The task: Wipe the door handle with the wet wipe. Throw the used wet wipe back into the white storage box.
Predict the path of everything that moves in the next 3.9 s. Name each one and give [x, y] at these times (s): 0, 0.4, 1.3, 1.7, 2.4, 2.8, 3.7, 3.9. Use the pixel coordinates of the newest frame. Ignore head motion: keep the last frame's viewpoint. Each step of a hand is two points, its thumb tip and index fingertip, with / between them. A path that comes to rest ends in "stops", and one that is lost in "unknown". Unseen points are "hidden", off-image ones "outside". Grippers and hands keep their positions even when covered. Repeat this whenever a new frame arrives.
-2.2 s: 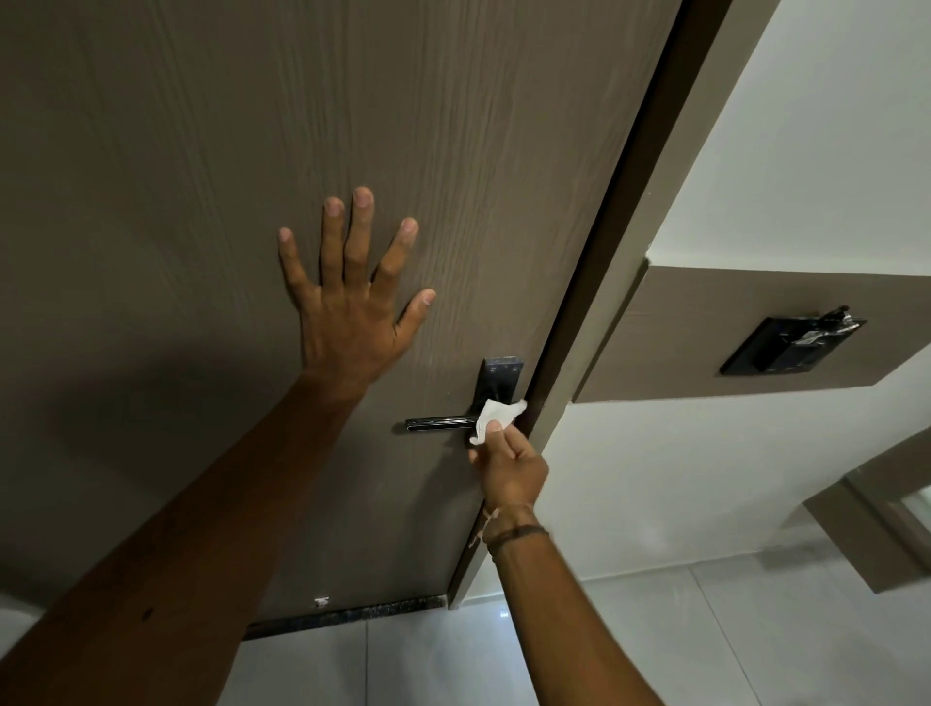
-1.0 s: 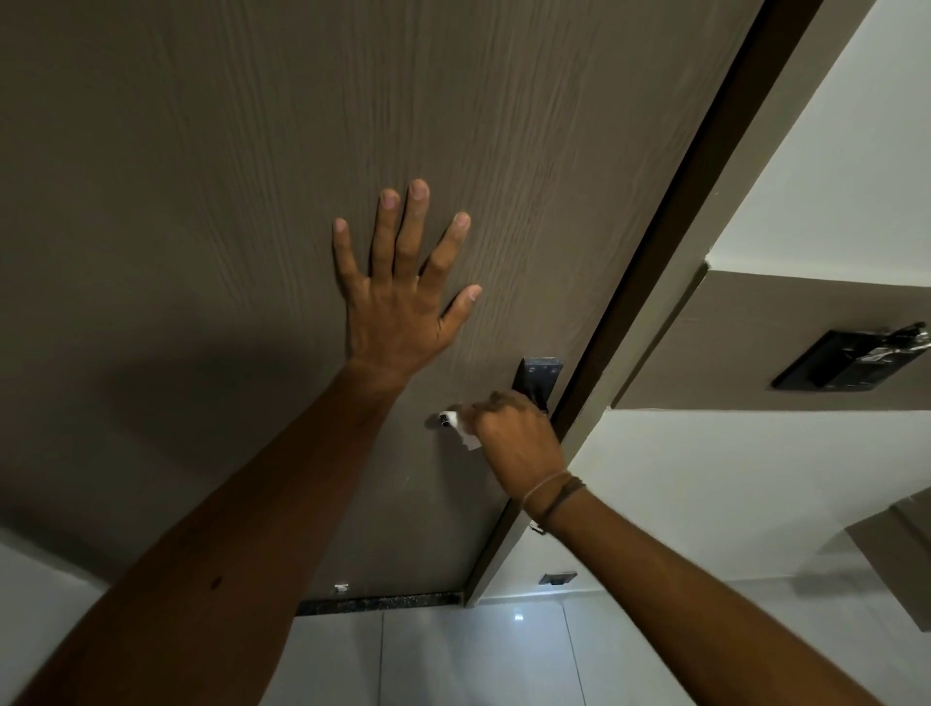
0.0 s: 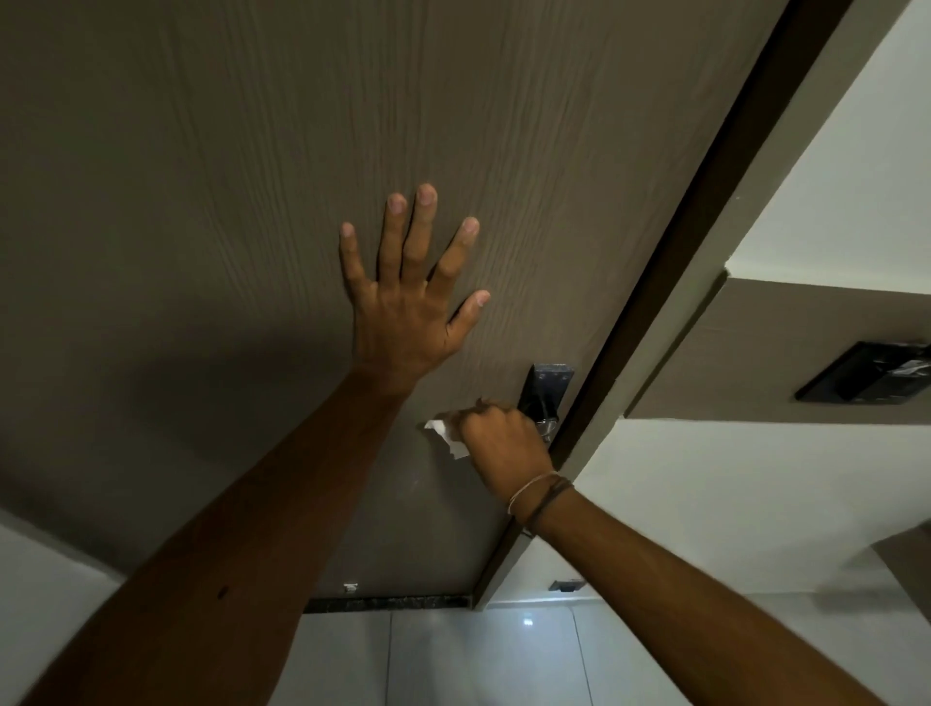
white wet wipe: [448, 437] [449, 435] [515, 425] [476, 420] [695, 604] outside outside outside
left hand: [482, 285]/[454, 216] [479, 286]/[452, 217] [473, 284]/[447, 216] [477, 288]/[451, 213] [720, 550]/[703, 533] outside outside outside
right hand: [465, 441]/[463, 429] [473, 442]/[462, 423] [518, 447]/[508, 446] [483, 429]/[461, 428] [711, 571]/[718, 645] outside outside outside

